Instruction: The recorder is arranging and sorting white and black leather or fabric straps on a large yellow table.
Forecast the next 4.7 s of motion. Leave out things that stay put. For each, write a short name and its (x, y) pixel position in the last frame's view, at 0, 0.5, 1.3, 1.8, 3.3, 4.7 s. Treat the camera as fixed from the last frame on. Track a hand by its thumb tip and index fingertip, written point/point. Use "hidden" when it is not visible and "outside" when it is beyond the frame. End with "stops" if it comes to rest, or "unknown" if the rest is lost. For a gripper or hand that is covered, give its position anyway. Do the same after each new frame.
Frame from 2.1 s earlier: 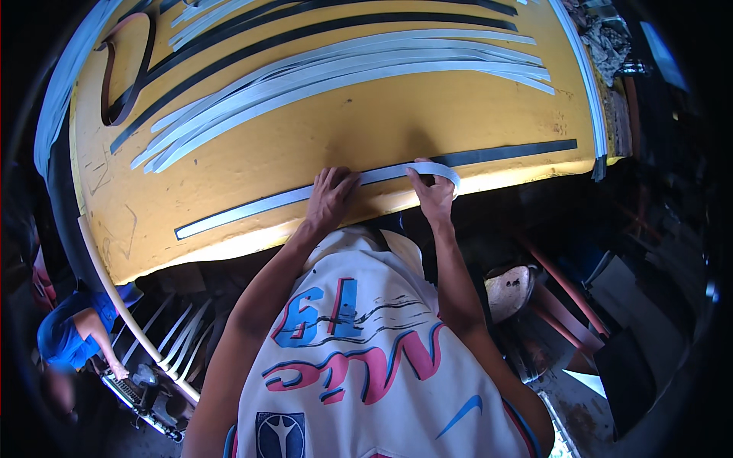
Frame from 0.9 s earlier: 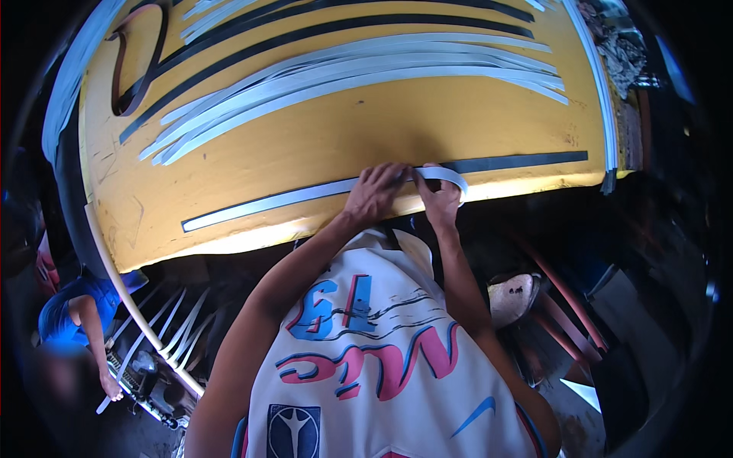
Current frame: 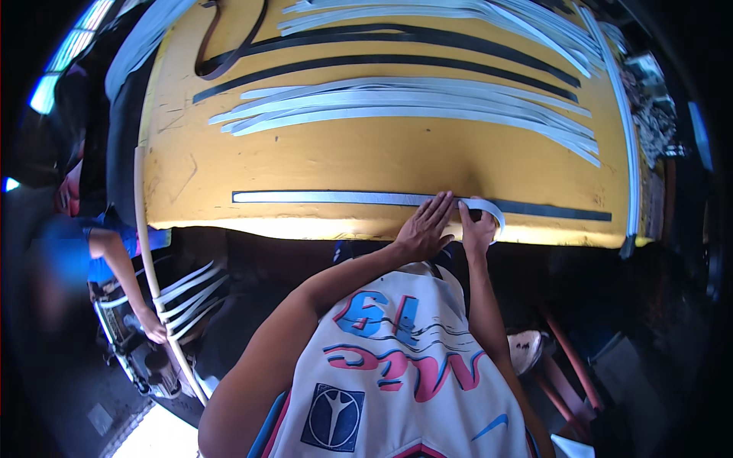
white strap: (399, 199) (425, 201) (448, 201) (450, 202) (455, 202) (460, 204)
left hand: (448, 238)/(449, 201) (436, 233)/(443, 200) (439, 226)/(445, 195) (453, 211)/(458, 198) stops
right hand: (462, 203)/(473, 199) (503, 215)/(494, 209) (536, 210)/(534, 201) (525, 216)/(526, 210) (516, 209)/(519, 206) (515, 208)/(518, 205)

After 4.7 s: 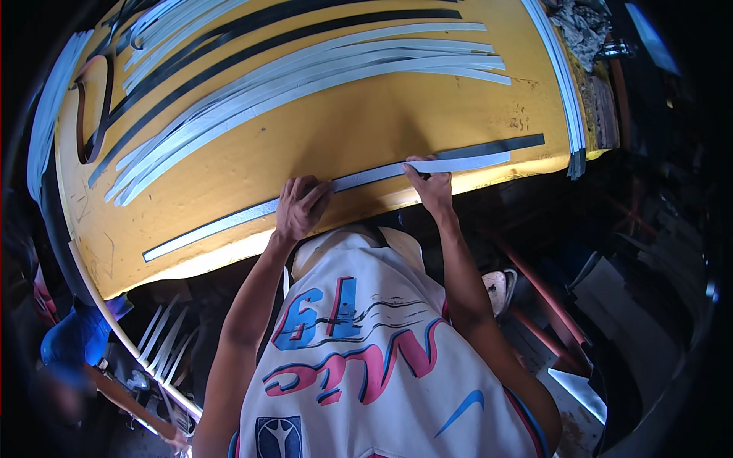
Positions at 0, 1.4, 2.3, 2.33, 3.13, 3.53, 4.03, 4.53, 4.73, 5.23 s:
white strap: (334, 185) (314, 190) (350, 181) (353, 180) (371, 175) (373, 175) (376, 174) (378, 173) stops
left hand: (328, 196)/(329, 183) (306, 222)/(287, 193) (396, 200)/(387, 163) (398, 200)/(388, 163) (401, 177)/(403, 164) (402, 177)/(403, 163) (400, 178)/(401, 164) (407, 177)/(410, 161) (426, 172)/(428, 157) (417, 174)/(418, 159)
right hand: (405, 166)/(409, 161) (409, 165)/(415, 159) (434, 155)/(427, 151) (446, 149)/(437, 147) (485, 158)/(484, 154) (482, 157)/(482, 150) (477, 155)/(480, 150) stops

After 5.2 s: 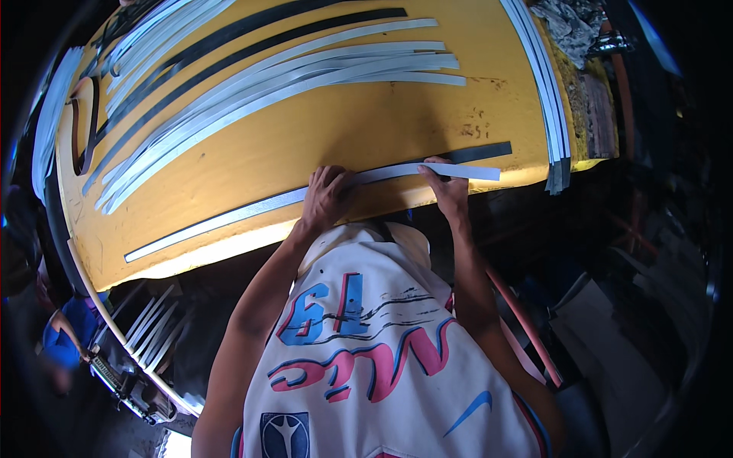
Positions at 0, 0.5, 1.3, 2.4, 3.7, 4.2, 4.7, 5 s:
left hand: (354, 190)/(353, 174) (357, 190)/(352, 172) (358, 189)/(353, 172) (357, 190)/(356, 174) (367, 187)/(364, 171) (365, 186)/(362, 172) (365, 191)/(377, 168) (386, 206)/(398, 172)
right hand: (421, 169)/(426, 163) (407, 183)/(411, 175) (423, 169)/(426, 163) (422, 172)/(426, 165) (421, 168)/(424, 163) stops

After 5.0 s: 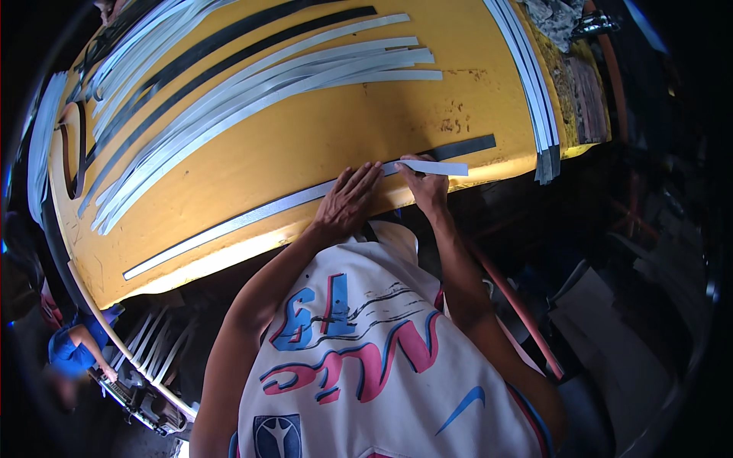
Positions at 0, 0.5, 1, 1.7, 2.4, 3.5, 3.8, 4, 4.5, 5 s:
white strap: (299, 197) (303, 196) (308, 194) (309, 194) (309, 194) (319, 190) (322, 189) stops
left hand: (370, 208)/(378, 173) (376, 205)/(380, 172) (377, 208)/(379, 174) (376, 207)/(378, 174) (414, 203)/(423, 163) (415, 201)/(420, 160) (433, 195)/(438, 155) stops
right hand: (398, 165)/(403, 160) (446, 151)/(451, 148) (442, 156)/(450, 150) (439, 155)/(447, 148) (436, 155)/(446, 148) (450, 151)/(457, 146) (450, 151)/(457, 146) (452, 152)/(457, 147) (462, 148)/(462, 145) (470, 150)/(475, 148)

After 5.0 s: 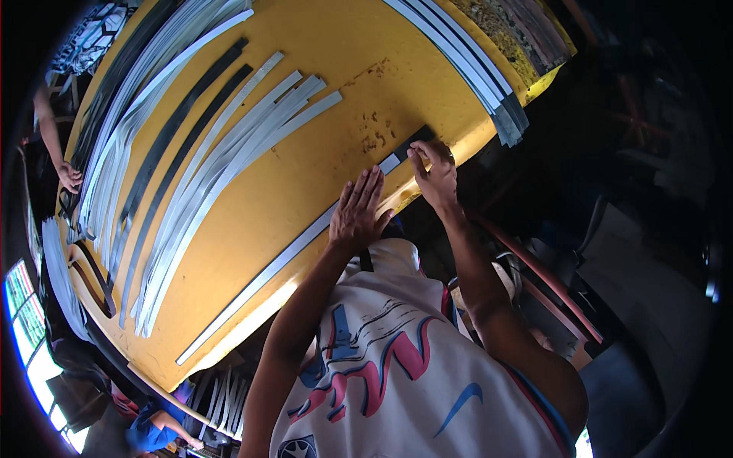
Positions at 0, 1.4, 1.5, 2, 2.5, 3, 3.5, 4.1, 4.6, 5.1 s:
white strap: (287, 254) (253, 284) (252, 284) (235, 300) (246, 283) (268, 275) (280, 268) (348, 228) (419, 72) (386, 21)
black strap: (301, 237) (282, 255) (279, 255) (263, 262) (275, 237) (279, 237) (286, 234) (356, 203) (415, 96) (393, 43)
left hand: (392, 212)/(380, 173) (289, 287)/(268, 268) (272, 296)/(249, 281) (189, 342)/(183, 351) (181, 341)/(173, 354) (255, 296)/(233, 286) (279, 265)/(262, 257) (262, 256)/(253, 278) outside (412, 44)/(379, 23)
right hand: (411, 151)/(416, 146) (382, 183)/(390, 150) (394, 173)/(403, 142) (387, 145)/(411, 118) (257, 319)/(238, 299) (325, 237)/(313, 208) (340, 205)/(331, 186) (464, 169)/(461, 158) (543, 194)/(541, 189) (522, 181)/(521, 176)

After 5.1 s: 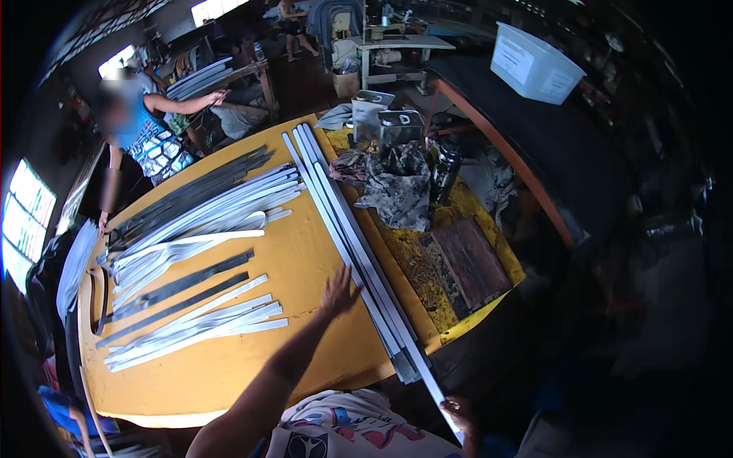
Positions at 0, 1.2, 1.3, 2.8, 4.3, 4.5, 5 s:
white strap: (353, 263) (355, 224) (346, 223) (273, 251) stops
black strap: (361, 279) (363, 238) (354, 237) (278, 264) stops
black strap: (172, 309) (172, 309) (172, 309) (174, 315) (217, 386) (213, 389) (229, 387)
left hand: (363, 288)/(347, 264) (268, 373)/(256, 364) (256, 378)/(245, 371) (153, 315)/(171, 298) (159, 389)/(149, 388) (153, 392)/(143, 391) (143, 394)/(135, 396)
right hand: (440, 406)/(441, 402) (391, 335)/(405, 311) (370, 329)/(382, 307) (194, 329)/(186, 314) (378, 346)/(376, 332) (344, 347)/(347, 334) (296, 368)/(310, 354)

